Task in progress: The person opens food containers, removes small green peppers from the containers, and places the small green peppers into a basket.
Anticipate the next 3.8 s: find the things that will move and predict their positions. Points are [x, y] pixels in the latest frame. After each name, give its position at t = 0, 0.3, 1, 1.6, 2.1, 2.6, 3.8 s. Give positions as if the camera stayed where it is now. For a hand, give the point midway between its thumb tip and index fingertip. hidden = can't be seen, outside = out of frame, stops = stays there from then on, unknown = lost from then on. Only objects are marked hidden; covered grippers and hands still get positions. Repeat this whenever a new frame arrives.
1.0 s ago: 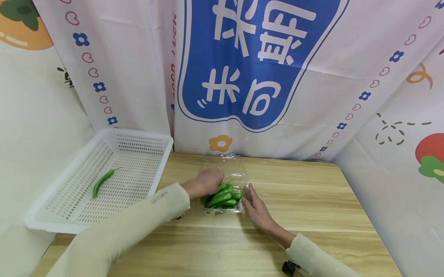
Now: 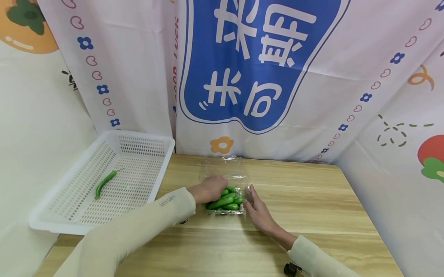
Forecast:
small green pepper: [216, 192] [216, 192] [217, 188] [214, 183] [206, 174] [189, 163] [140, 154]
left hand: [213, 192] [213, 192] [214, 187] [213, 183] [206, 174] [188, 163] [138, 156]

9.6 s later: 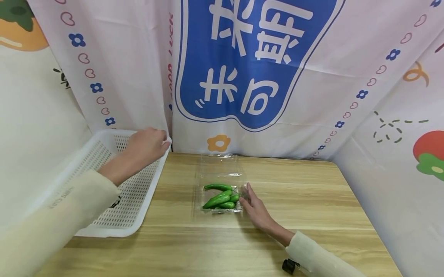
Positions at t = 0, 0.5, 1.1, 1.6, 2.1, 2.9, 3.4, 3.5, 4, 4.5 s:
small green pepper: [218, 199] [218, 199] [218, 199] [218, 199] [218, 199] [219, 199] [218, 197] [218, 197] [214, 192] [210, 187]
left hand: [162, 143] [193, 163] [208, 188] [212, 196] [215, 202] [214, 198] [212, 196] [212, 195] [209, 192] [207, 191]

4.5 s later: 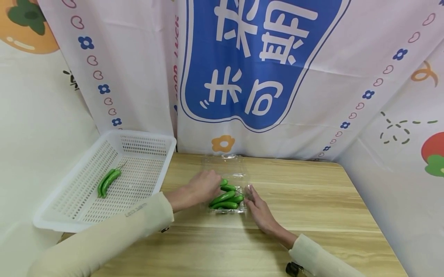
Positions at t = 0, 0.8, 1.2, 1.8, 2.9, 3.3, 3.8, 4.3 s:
small green pepper: [214, 187] [203, 175] [192, 169] [173, 163] [133, 160] [127, 163] [123, 163] [121, 165]
left hand: [211, 190] [201, 176] [190, 172] [173, 165] [132, 163] [126, 166] [120, 165] [118, 166]

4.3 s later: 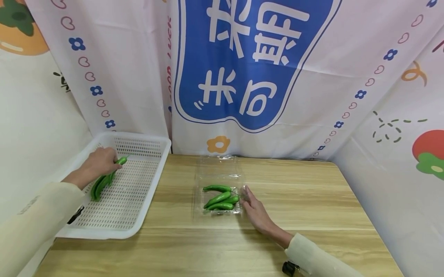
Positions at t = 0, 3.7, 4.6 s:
small green pepper: [114, 167] [106, 184] [106, 184]
left hand: [112, 168] [101, 165] [132, 144]

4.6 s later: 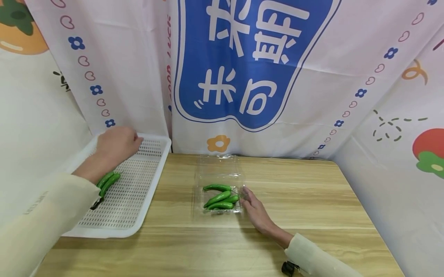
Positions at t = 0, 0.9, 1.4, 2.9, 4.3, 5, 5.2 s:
left hand: [132, 143] [185, 156] [202, 172] [214, 194] [214, 197] [212, 194] [212, 194]

